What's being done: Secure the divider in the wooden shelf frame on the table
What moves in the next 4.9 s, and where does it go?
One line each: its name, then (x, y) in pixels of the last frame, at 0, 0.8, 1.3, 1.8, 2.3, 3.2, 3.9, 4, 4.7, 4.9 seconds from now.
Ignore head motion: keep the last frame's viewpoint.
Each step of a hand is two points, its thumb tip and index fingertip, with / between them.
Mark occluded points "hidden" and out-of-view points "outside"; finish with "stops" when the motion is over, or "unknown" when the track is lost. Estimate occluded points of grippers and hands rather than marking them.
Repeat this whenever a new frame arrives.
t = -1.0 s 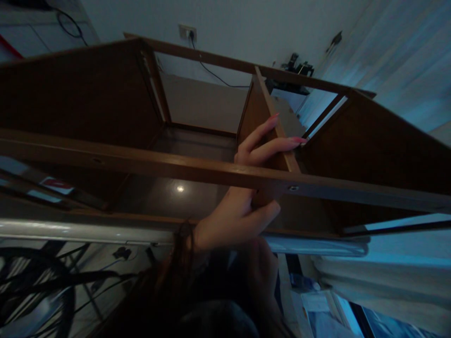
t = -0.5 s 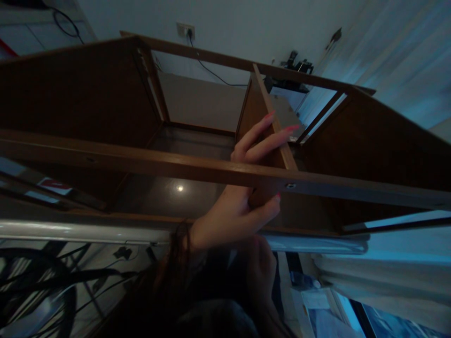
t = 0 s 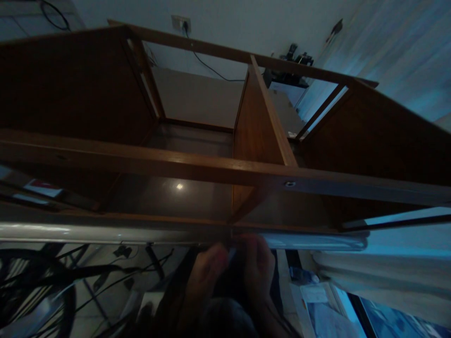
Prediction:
left hand: (220, 252)/(223, 267) (232, 237)/(235, 258) (232, 236)/(237, 253) (234, 234)/(239, 253) (231, 236)/(237, 254) (232, 237)/(234, 255) (227, 237)/(234, 255) (227, 236)/(235, 253) (225, 239)/(226, 265) (229, 246)/(229, 269)
right hand: (251, 238)/(240, 239) (250, 239)/(241, 238) (246, 242)/(241, 245) (246, 243)/(241, 243) (245, 245)/(238, 241) (240, 249)/(234, 240) (238, 247)/(233, 239) (238, 248)/(233, 237) (236, 242)/(232, 243) (235, 242)/(231, 243)

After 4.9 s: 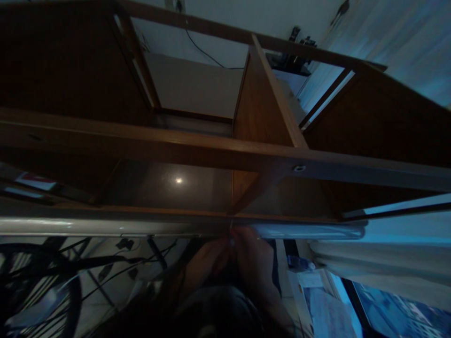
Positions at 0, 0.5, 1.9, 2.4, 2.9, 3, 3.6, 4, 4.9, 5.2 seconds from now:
left hand: (230, 237)/(230, 259) (225, 222)/(216, 197) (250, 194)/(242, 189) (246, 195)/(242, 187) (207, 241)/(209, 250) (213, 246)/(211, 256) (214, 231)/(222, 241) (212, 225)/(214, 235) (225, 228)/(230, 235) (235, 227)/(239, 237)
right hand: (236, 233)/(232, 234) (237, 231)/(231, 231) (235, 232)/(229, 233) (234, 232)/(228, 234) (231, 231)/(227, 233) (232, 230)/(227, 233) (231, 226)/(218, 231) (230, 227)/(224, 244) (238, 228)/(230, 237) (237, 228)/(235, 232)

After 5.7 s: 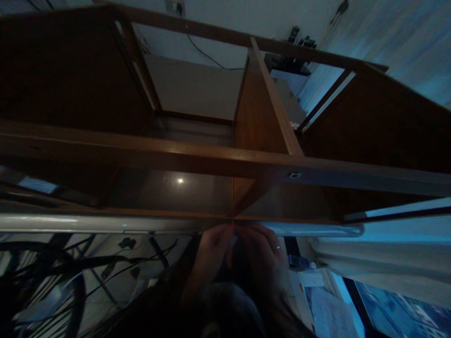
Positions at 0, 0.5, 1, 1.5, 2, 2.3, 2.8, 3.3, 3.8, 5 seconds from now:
left hand: (236, 225)/(238, 238) (236, 225)/(242, 229) (236, 225)/(238, 234) (218, 232)/(217, 228) (220, 229)/(216, 240) (234, 232)/(229, 238) (227, 231)/(229, 240) (234, 228)/(240, 236) (234, 227)/(240, 234) (226, 226)/(217, 236)
right hand: (249, 238)/(242, 232) (238, 239)/(234, 237) (236, 234)/(231, 237) (223, 231)/(217, 239) (229, 230)/(228, 232) (231, 237)/(232, 237) (238, 227)/(229, 238) (239, 231)/(242, 230) (235, 235)/(231, 236) (231, 233)/(235, 247)

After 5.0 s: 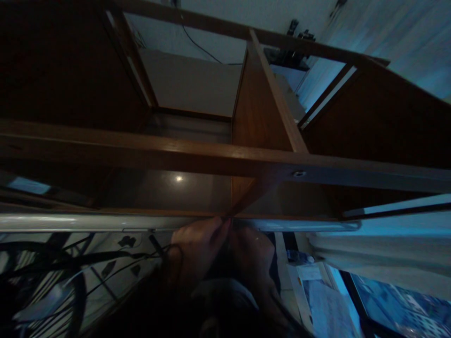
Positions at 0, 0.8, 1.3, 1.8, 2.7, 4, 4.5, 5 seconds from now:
left hand: (225, 223)/(217, 233) (228, 227)/(234, 229) (235, 225)/(242, 226) (235, 226)/(240, 224) (232, 228)/(233, 228) (222, 223)/(217, 235) (242, 229)/(236, 236) (231, 224)/(238, 231)
right hand: (231, 231)/(235, 244) (238, 225)/(233, 241) (244, 233)/(246, 232) (237, 230)/(236, 235) (236, 232)/(235, 240) (226, 224)/(219, 231) (235, 231)/(233, 236) (236, 224)/(231, 229)

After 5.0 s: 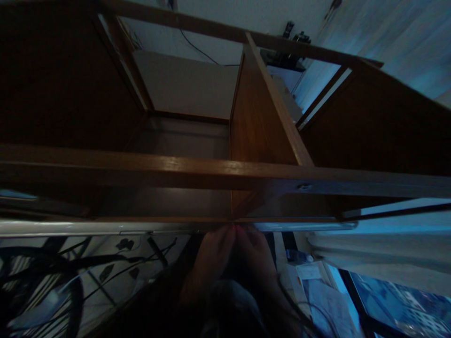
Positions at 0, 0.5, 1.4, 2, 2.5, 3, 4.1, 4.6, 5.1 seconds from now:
small metal hex key: hidden hidden (224, 227) (229, 229) (233, 231) (233, 227) (231, 228) hidden hidden
left hand: (232, 229)/(239, 235) (235, 227)/(238, 240) (212, 228)/(210, 240) (232, 228)/(228, 243) (225, 234)/(225, 249) (232, 229)/(238, 235) (228, 232)/(229, 241) (254, 238)/(212, 162) (310, 151)/(306, 107)
right hand: (237, 228)/(232, 234) (244, 241)/(239, 234) (222, 232)/(216, 232) (234, 234)/(234, 240) (241, 231)/(233, 242) (239, 230)/(237, 236) (235, 236)/(227, 236) (229, 236)/(224, 241) (228, 233)/(223, 242)

